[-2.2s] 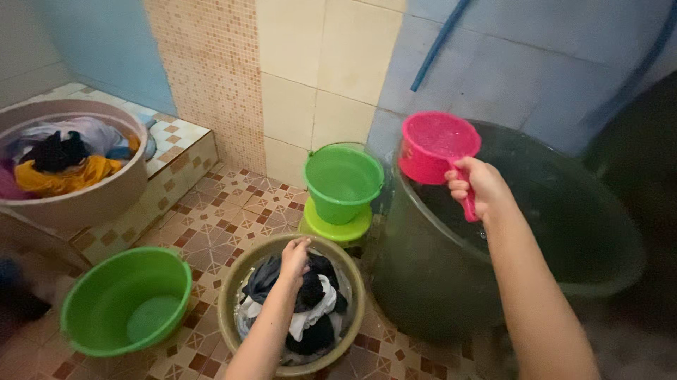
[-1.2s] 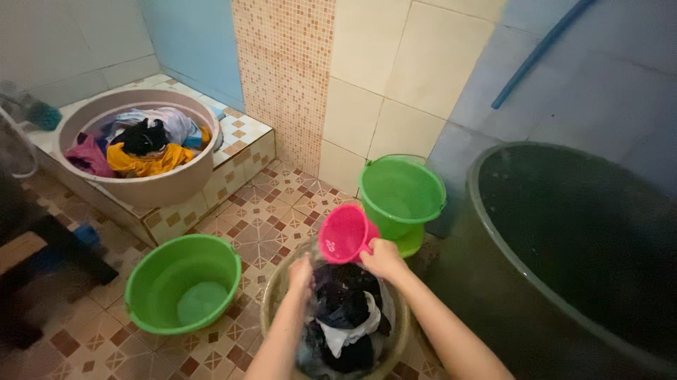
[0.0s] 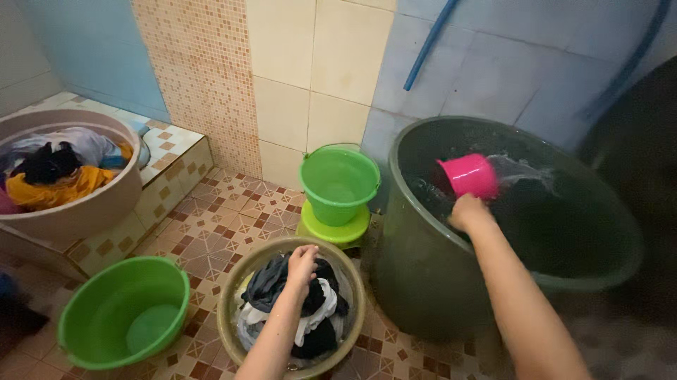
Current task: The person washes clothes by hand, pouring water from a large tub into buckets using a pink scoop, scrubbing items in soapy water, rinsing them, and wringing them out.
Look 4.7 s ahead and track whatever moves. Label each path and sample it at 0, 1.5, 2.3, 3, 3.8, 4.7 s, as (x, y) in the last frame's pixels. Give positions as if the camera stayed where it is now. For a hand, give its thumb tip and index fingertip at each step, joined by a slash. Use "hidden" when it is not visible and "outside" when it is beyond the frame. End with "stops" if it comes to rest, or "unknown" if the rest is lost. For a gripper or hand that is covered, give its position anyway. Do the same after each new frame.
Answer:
pink water scoop: (470, 177) (337, 226) (354, 158) (437, 173) (319, 227) (334, 222)
left hand: (316, 248)/(316, 248) (290, 255)/(295, 250) (314, 249)/(317, 244) (318, 246)/(321, 245) (275, 252)/(280, 253) (302, 262)/(301, 263)
right hand: (456, 214)/(464, 207) (341, 239)/(348, 237) (376, 207)/(376, 199) (452, 185)/(449, 185) (336, 238)/(341, 247) (342, 244)/(345, 241)

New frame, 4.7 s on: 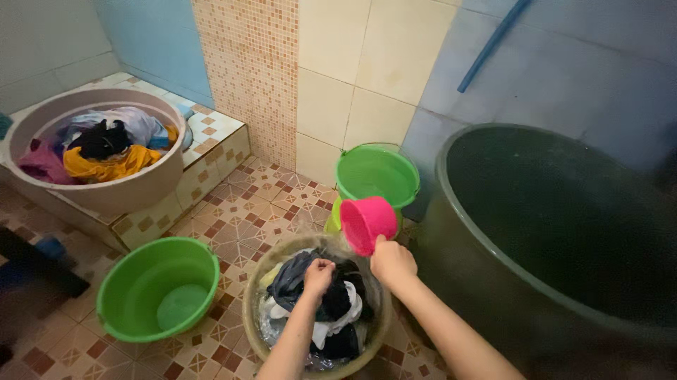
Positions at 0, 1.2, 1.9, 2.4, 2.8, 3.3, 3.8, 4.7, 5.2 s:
pink water scoop: (368, 224) (484, 159) (350, 246) (357, 219) (533, 166) (523, 154) (489, 148) stops
dark clothes bundle: (312, 289) (312, 289) (312, 289) (312, 289) (311, 294) (305, 289) (314, 276) (321, 289) (318, 317)
left hand: (333, 262)/(332, 263) (334, 255)/(331, 253) (313, 253)/(320, 259) (334, 263)/(329, 258) (352, 299)/(335, 270) (331, 280)/(321, 268) (309, 250)/(296, 246) (304, 261)/(305, 258) (321, 257)/(318, 247)
right hand: (380, 252)/(383, 248) (515, 183)/(512, 191) (368, 262)/(376, 262) (383, 262)/(379, 247) (490, 189)/(498, 192) (483, 182)/(509, 174) (330, 251)/(331, 253) (337, 253)/(341, 248) (357, 242)/(340, 234)

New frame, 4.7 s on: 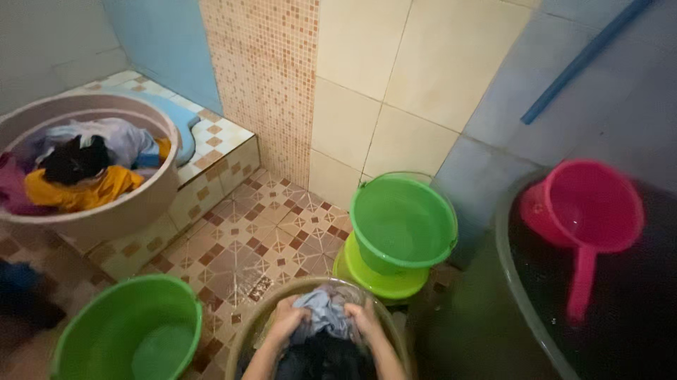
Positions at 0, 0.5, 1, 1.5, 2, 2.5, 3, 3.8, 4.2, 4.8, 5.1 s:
lilac and white garment: hidden hidden (343, 305) (343, 305) (327, 308) (349, 284) (348, 315) (342, 300) (338, 292) (319, 300) (326, 305)
light blue garment: (323, 315) (335, 354) (328, 366) (334, 352) (315, 362) (320, 352) stops
dark clothes bundle: (323, 360) outside stops
beige garment: (349, 297) (364, 329) (375, 363) stops
left hand: (305, 318)/(307, 313) (323, 340)/(321, 325) (330, 339)/(314, 339) (338, 331)/(326, 296) (315, 339)/(301, 327) (329, 293)/(335, 274) (327, 338)/(319, 328) (325, 337)/(313, 310) (314, 333)/(311, 320) (319, 320)/(303, 290) (335, 328)/(324, 318)
right hand: (347, 307)/(352, 301) (373, 325)/(352, 304) (350, 347)/(356, 338) (337, 317)/(345, 310) (338, 311)/(334, 305) (365, 281)/(355, 255) (346, 308)/(344, 289) (326, 309)/(326, 301) (345, 272)/(348, 261) (341, 316)/(331, 300) (322, 315)/(321, 304)

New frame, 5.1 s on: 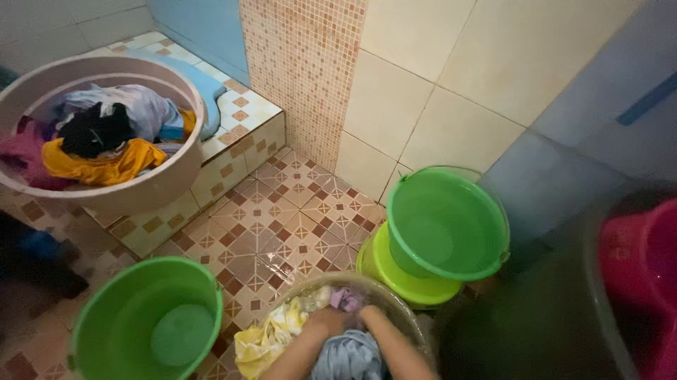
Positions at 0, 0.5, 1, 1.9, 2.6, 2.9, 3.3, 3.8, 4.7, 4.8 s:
lilac and white garment: (345, 301) (340, 293) (339, 302) (333, 295) (357, 310) (358, 352) (333, 340) (311, 313) (451, 209) (452, 211)
left hand: (354, 325)/(341, 312) (333, 311)/(318, 285) (317, 295)/(314, 286) (311, 271)/(306, 283) (324, 278)/(350, 275) outside/(371, 337) (360, 363)/(333, 321) (325, 311)/(290, 290) (372, 266)/(364, 260) (366, 271)/(360, 266)
right hand: (339, 307)/(337, 295) (358, 288)/(353, 275) (366, 291)/(356, 283) (349, 282)/(351, 281) (377, 285)/(382, 262) (361, 302)/(351, 286) (315, 315)/(329, 304) (303, 301)/(305, 272) (423, 231)/(421, 221) (421, 232)/(418, 213)

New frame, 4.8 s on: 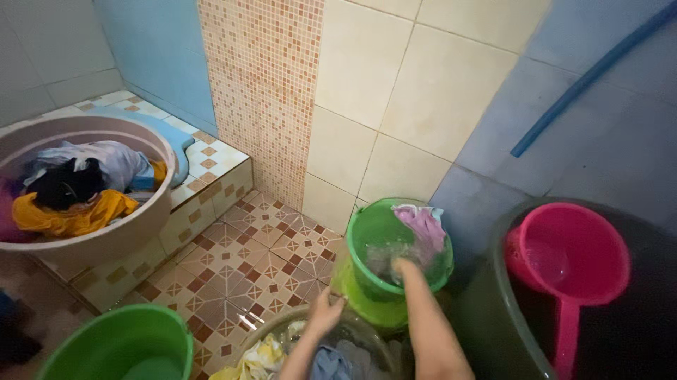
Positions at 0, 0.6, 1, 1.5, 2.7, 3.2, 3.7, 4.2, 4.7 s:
lilac and white garment: (417, 239) (419, 215) (382, 253) (387, 250) (241, 275) (237, 262) (184, 306) outside outside
left hand: (344, 299)/(338, 295) (339, 295)/(335, 295) (336, 294)/(333, 293) (325, 285)/(325, 288) (218, 259)/(235, 262) (245, 291)/(226, 272) (171, 349)/(157, 305) (224, 326)/(203, 292) (314, 328)/(304, 308)
right hand: (392, 259)/(388, 243) (440, 163)/(450, 155) (387, 256)/(396, 251) (387, 215)/(394, 221) (259, 246)/(241, 251) (224, 248)/(224, 242) (165, 286)/(179, 279) (239, 316)/(242, 312) (307, 353)/(305, 344)

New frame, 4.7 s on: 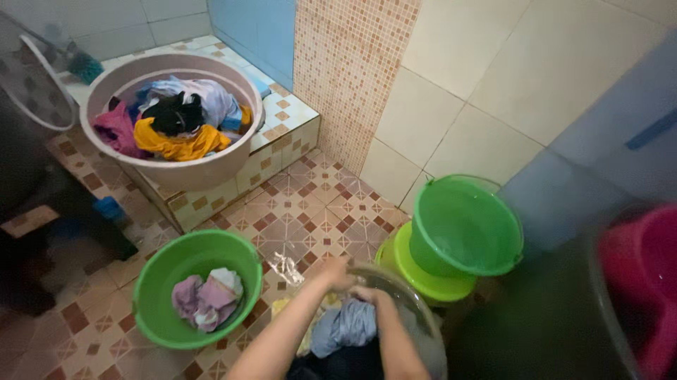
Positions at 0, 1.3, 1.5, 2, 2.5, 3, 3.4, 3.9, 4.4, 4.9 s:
yellow and white checked garment: (307, 317) (412, 241) (378, 265) (313, 293) (313, 292) (374, 245) (451, 187) (336, 280) (313, 288) (385, 250)
beige garment: hidden (397, 310) (395, 319) (400, 327) stops
left hand: (358, 281)/(350, 263) (384, 264)/(392, 239) (365, 271)/(354, 260) (346, 304)/(342, 302) (351, 287)/(340, 267) (378, 226)/(350, 181) (375, 286)/(381, 246) (353, 301)/(342, 281) (354, 283)/(351, 278) (394, 249)/(399, 227)
right hand: (344, 304)/(342, 296) (435, 224)/(434, 212) (397, 268)/(401, 258) (342, 296)/(350, 294) (356, 287)/(366, 274) (386, 224)/(381, 214) (550, 124)/(518, 113) (352, 296)/(363, 277) (346, 290)/(345, 278) (380, 255)/(394, 239)

